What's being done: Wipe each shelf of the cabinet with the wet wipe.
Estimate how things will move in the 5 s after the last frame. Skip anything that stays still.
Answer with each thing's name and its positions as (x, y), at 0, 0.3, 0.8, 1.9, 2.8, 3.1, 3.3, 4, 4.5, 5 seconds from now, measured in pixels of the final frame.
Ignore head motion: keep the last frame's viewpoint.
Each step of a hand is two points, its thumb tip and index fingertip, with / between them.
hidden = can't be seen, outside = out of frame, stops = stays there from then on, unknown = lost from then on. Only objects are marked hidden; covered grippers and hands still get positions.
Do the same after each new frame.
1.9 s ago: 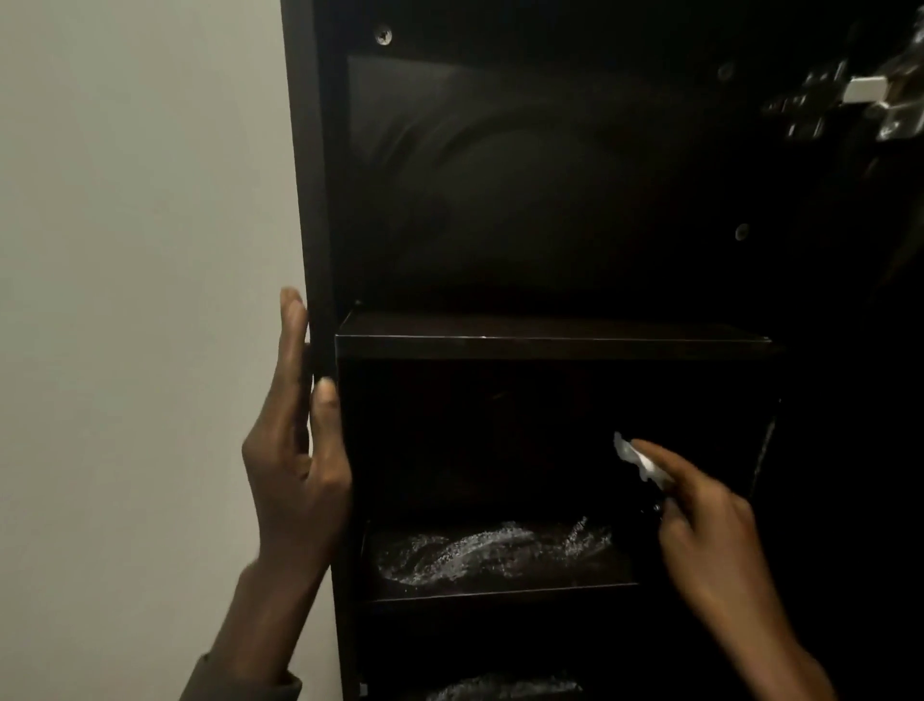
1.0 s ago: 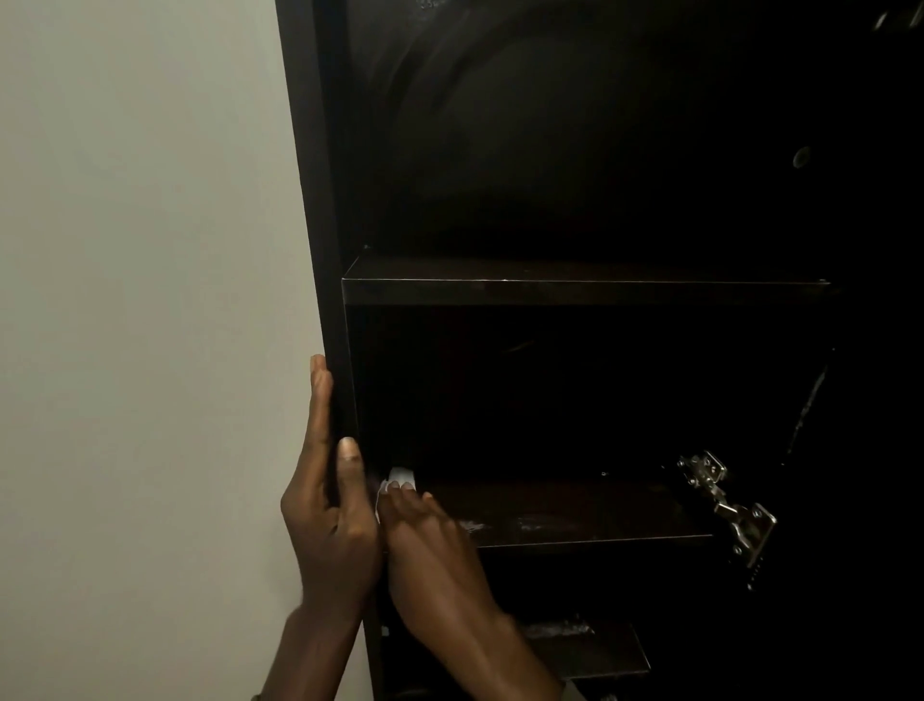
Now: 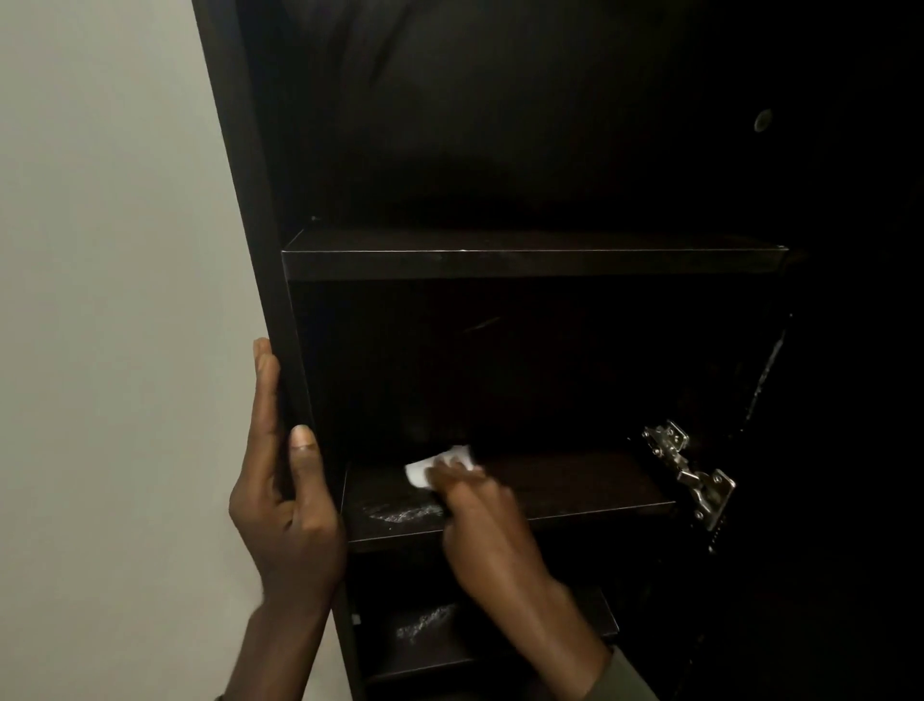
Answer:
white wet wipe: (437, 467) (472, 466) (537, 467) (387, 487) (399, 598) (585, 582) (576, 560) (458, 597) (450, 605) (501, 591)
left hand: (300, 430)/(264, 364) (299, 427)/(268, 358) (305, 431)/(273, 368) (303, 449)/(280, 385) (303, 492)/(281, 432) (316, 562)/(298, 503) (323, 576)/(307, 516) (325, 581)/(307, 523) stops
right hand: (467, 505)/(428, 454) (512, 477)/(470, 433) (550, 517)/(529, 449) (400, 546)/(362, 495) (417, 590)/(382, 546) (595, 592)/(581, 559) (593, 602)/(584, 563) (439, 645)/(447, 614) (465, 611)/(443, 586) (517, 653)/(509, 596)

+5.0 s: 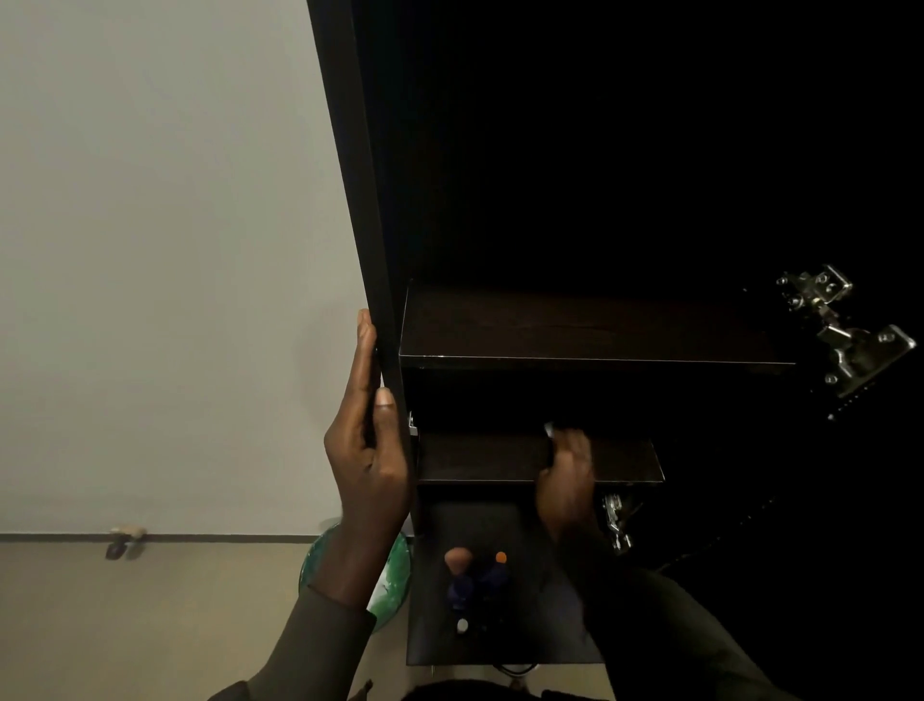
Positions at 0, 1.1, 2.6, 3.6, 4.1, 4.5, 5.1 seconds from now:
white wet wipe: (550, 431) (499, 442) (604, 443) (621, 505) (617, 549) (619, 505) (620, 437)
left hand: (383, 391)/(366, 333) (388, 407)/(371, 350) (392, 441)/(379, 391) (394, 456)/(383, 408) (395, 468)/(386, 422) (397, 471)/(388, 424) (397, 476)/(387, 426)
right hand: (558, 483)/(557, 436) (512, 499)/(495, 450) (603, 500)/(603, 441) (619, 506)/(618, 479) (618, 535)/(595, 528) (621, 499)/(625, 474) (618, 465)/(624, 442)

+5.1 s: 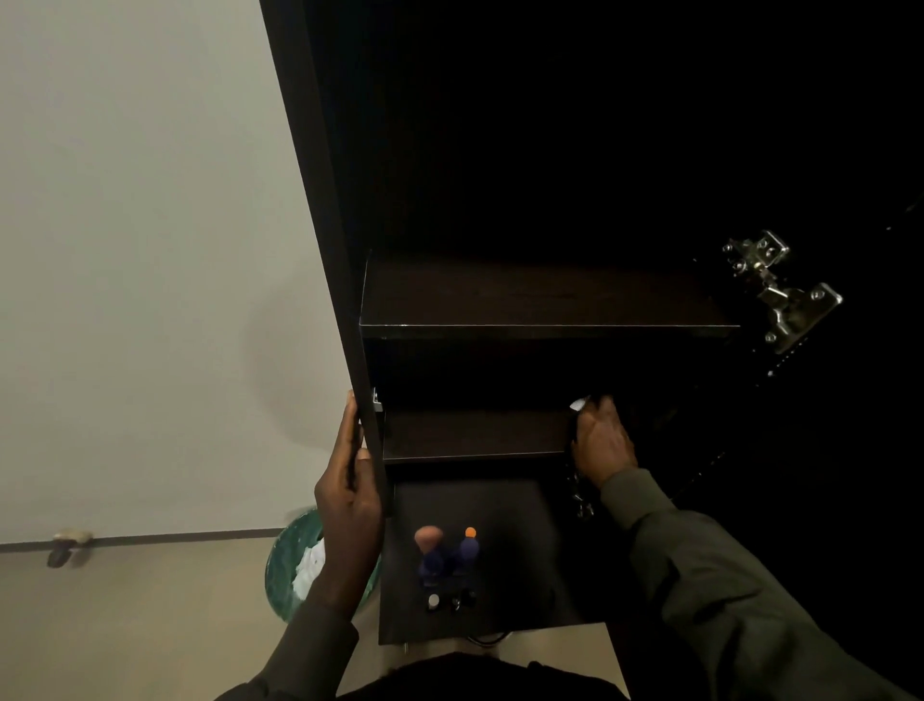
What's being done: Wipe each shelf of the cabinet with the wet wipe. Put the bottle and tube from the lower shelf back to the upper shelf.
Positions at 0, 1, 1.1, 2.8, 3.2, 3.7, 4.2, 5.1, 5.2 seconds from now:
white wet wipe: (580, 406) (569, 414) (535, 409) (529, 574) stops
blue Nivea lotion bottle: (432, 567) (432, 567) (432, 567) (432, 567) (437, 572) (435, 566) (449, 538) (479, 459) (480, 454)
blue Nivea lotion bottle: (468, 554) (468, 554) (468, 554) (468, 554) (470, 559) (475, 547) (494, 516) (533, 463) (541, 458)
left hand: (362, 451)/(350, 401) (363, 443)/(353, 395) (364, 441)/(353, 393) (406, 545)/(396, 520) (446, 564)/(441, 550) (442, 565)/(443, 548) (452, 539)/(451, 522) (490, 434)/(469, 388) (488, 423)/(467, 373)
right hand: (579, 433)/(584, 411) (579, 438)/(578, 412) (543, 436)/(545, 411) (527, 534)/(518, 526) (471, 567)/(467, 555) (472, 552)/(470, 537) (489, 524)/(485, 493) (531, 450)/(540, 393) (538, 442)/(550, 378)

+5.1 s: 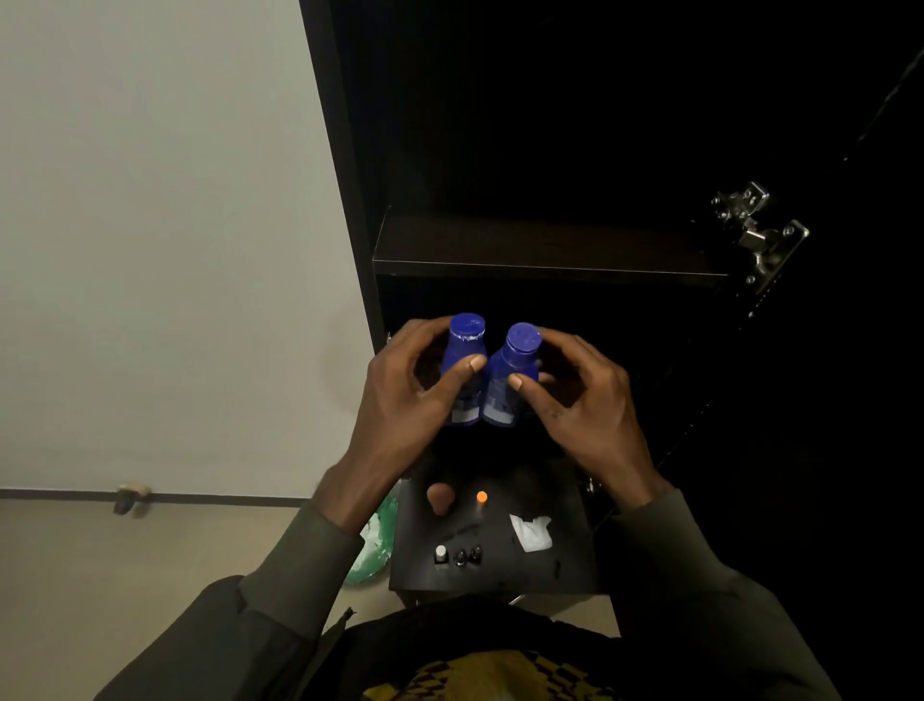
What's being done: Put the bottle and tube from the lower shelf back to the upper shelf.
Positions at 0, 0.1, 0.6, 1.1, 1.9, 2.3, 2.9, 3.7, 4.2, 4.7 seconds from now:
blue Nivea lotion bottle: (463, 370) (461, 358) (459, 6) outside outside outside outside outside outside outside
blue Nivea lotion bottle: (511, 376) (513, 362) (571, 31) outside outside outside outside outside outside outside
left hand: (477, 354)/(463, 317) (472, 337)/(459, 298) outside unknown
right hand: (517, 378)/(528, 326) (520, 363)/(534, 306) outside unknown

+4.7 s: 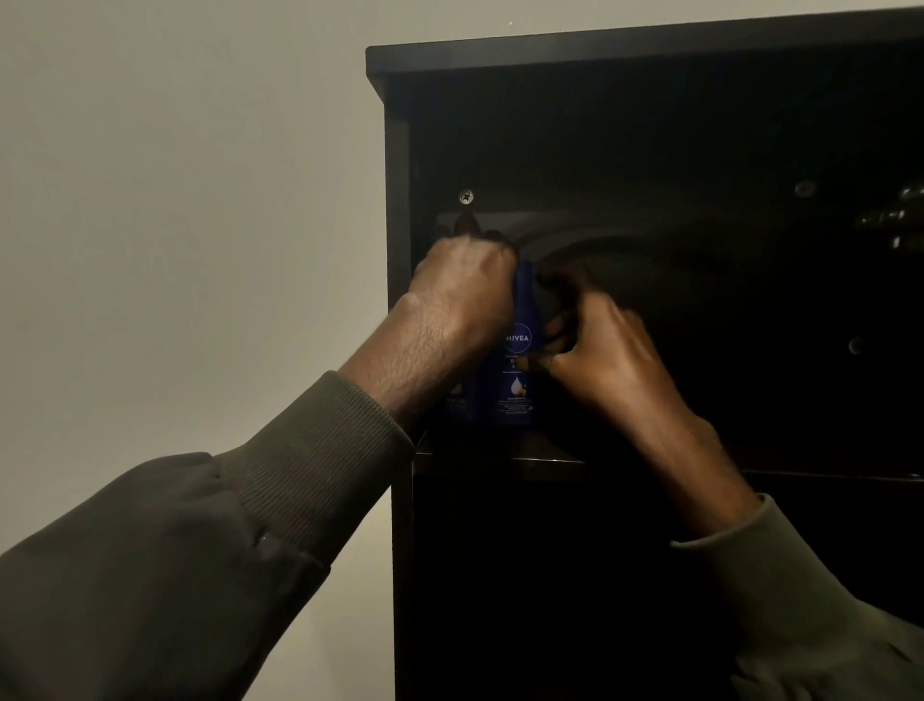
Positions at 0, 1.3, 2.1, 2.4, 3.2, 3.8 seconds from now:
blue Nivea lotion bottle: (459, 384) (464, 418) stops
blue Nivea lotion bottle: (515, 350) (515, 400) stops
left hand: (494, 275)/(500, 274) outside outside outside outside outside
right hand: (527, 356)/(540, 267) outside/(576, 646) outside outside outside outside

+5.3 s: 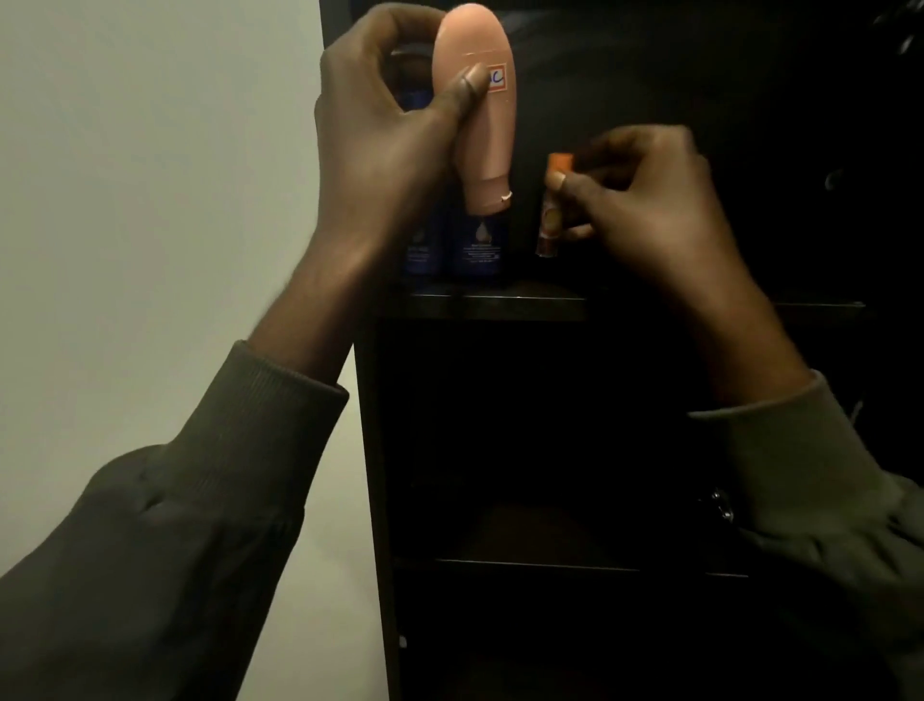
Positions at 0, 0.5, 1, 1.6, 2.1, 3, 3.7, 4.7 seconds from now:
peach-pink squeeze tube: (478, 107) (491, 92) (501, 87) (520, 121) (586, 148) (581, 204) (584, 191) hidden
small orange-capped tube: (553, 204) (526, 223) (529, 219) (529, 217) (529, 217) (529, 217) hidden hidden
left hand: (492, 51)/(450, 30) (504, 35)/outside (516, 30)/outside (538, 70)/(495, 29) (589, 84)/(549, 43) (557, 113)/(541, 105) (553, 149)/(550, 153) outside
right hand: (550, 168)/(561, 164) (531, 214)/(542, 204) (539, 223)/(551, 190) (562, 155)/(590, 110) (584, 171)/(610, 117) (577, 214)/(607, 170) (628, 182)/(690, 95) outside

